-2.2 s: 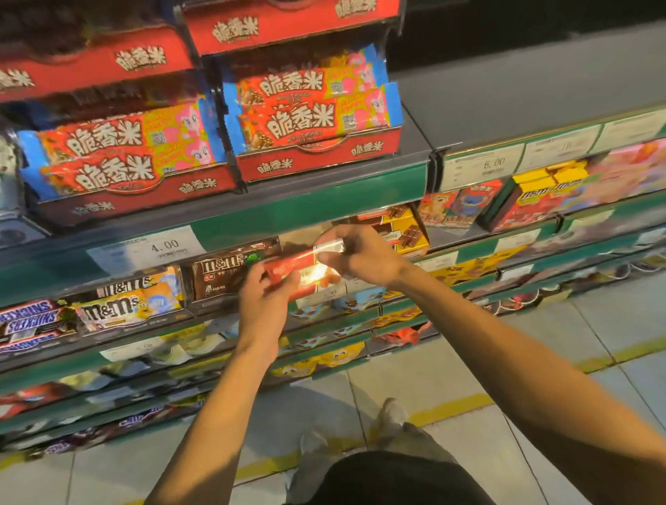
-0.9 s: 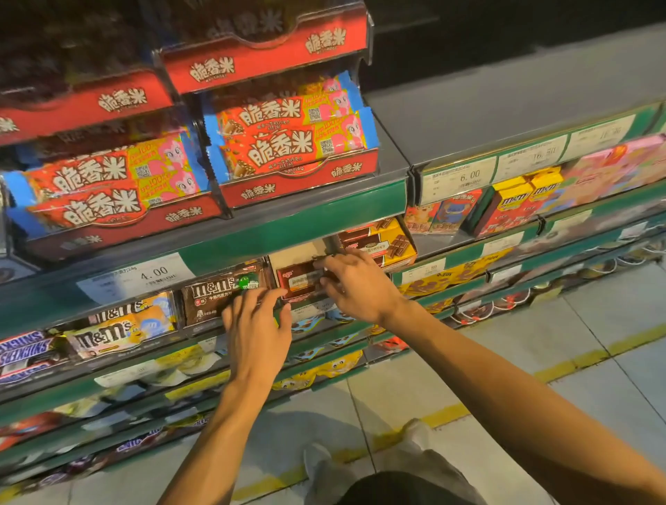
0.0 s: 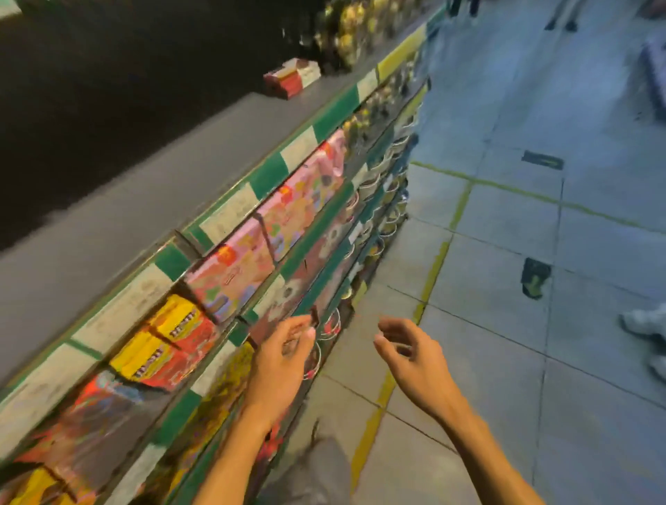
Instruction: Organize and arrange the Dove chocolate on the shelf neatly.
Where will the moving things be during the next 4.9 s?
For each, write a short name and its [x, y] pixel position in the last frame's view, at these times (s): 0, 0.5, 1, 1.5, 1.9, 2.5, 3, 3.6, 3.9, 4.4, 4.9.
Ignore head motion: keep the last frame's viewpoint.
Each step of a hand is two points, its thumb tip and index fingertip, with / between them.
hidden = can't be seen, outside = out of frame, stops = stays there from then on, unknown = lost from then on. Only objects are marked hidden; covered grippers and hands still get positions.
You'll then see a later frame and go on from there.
red and white chocolate bar: [292, 74] [292, 74] [292, 74] [295, 70] [271, 73] [232, 108] [228, 104] [252, 237] [283, 471] outside outside
red and white chocolate bar: hidden hidden hidden hidden [322, 49] [290, 83] [284, 54] [306, 173] [314, 300] outside outside
left hand: [312, 332]/[316, 320] [386, 199]/[387, 190] [381, 111]/[380, 101] [305, 72]/[277, 66] [268, 70]/[261, 70] [226, 102]/[214, 101] [220, 99]/[208, 89] [252, 241]/[217, 252] [293, 493]/outside outside outside
right hand: [374, 334]/[377, 328] [425, 209]/[427, 205] [401, 123]/[399, 118] [359, 83]/[355, 77] [336, 70]/[332, 59] [301, 89]/[286, 79] [291, 64]/[278, 43] [293, 175]/[273, 181] [320, 312]/[289, 302] outside outside

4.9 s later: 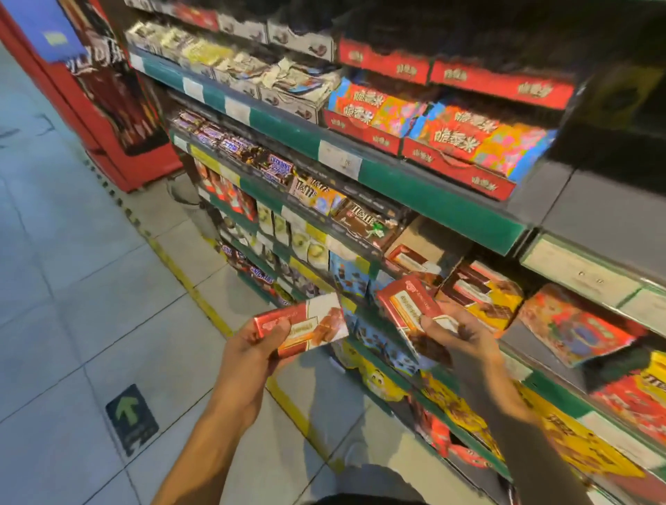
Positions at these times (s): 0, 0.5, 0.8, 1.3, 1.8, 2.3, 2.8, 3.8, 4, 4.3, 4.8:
red and white chocolate bar: [303, 326] [395, 245] [419, 251] [426, 262] [416, 261] stops
red and white chocolate bar: [418, 318] [461, 288] [470, 297] [474, 288] [453, 264] [439, 252] [427, 242] stops
left hand: [288, 324]/[290, 315] [388, 242]/[389, 230] [414, 243]/[415, 233] [413, 250]/[428, 235] [401, 267]/[407, 258] [389, 272]/[401, 258] [385, 272]/[401, 257] [461, 309]/[473, 307] [609, 418]/[624, 416] outside unknown
right hand: [425, 322]/[422, 309] [467, 289]/[474, 283] [475, 302]/[486, 298] [479, 284]/[493, 287] [466, 255]/[459, 276] unknown

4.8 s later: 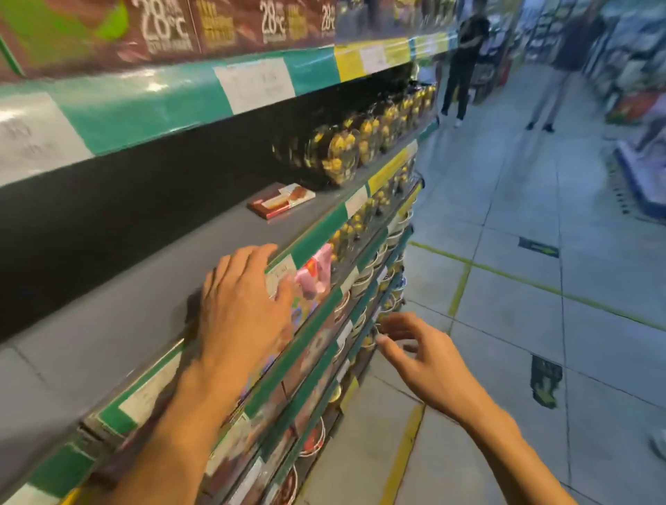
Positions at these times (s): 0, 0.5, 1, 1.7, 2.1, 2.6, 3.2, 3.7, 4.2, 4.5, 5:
red and white chocolate bar: [281, 200] [277, 201] [272, 210] [272, 204] [248, 335] outside outside outside outside outside outside
left hand: [287, 274]/[275, 246] [269, 262]/[260, 250] [269, 260]/[256, 246] [246, 268]/[243, 271] [193, 457]/[176, 447] unknown
right hand: [376, 335]/[378, 323] [287, 195]/[284, 182] [279, 216]/[274, 196] [284, 192]/[280, 178] [261, 327]/[250, 314] outside unknown

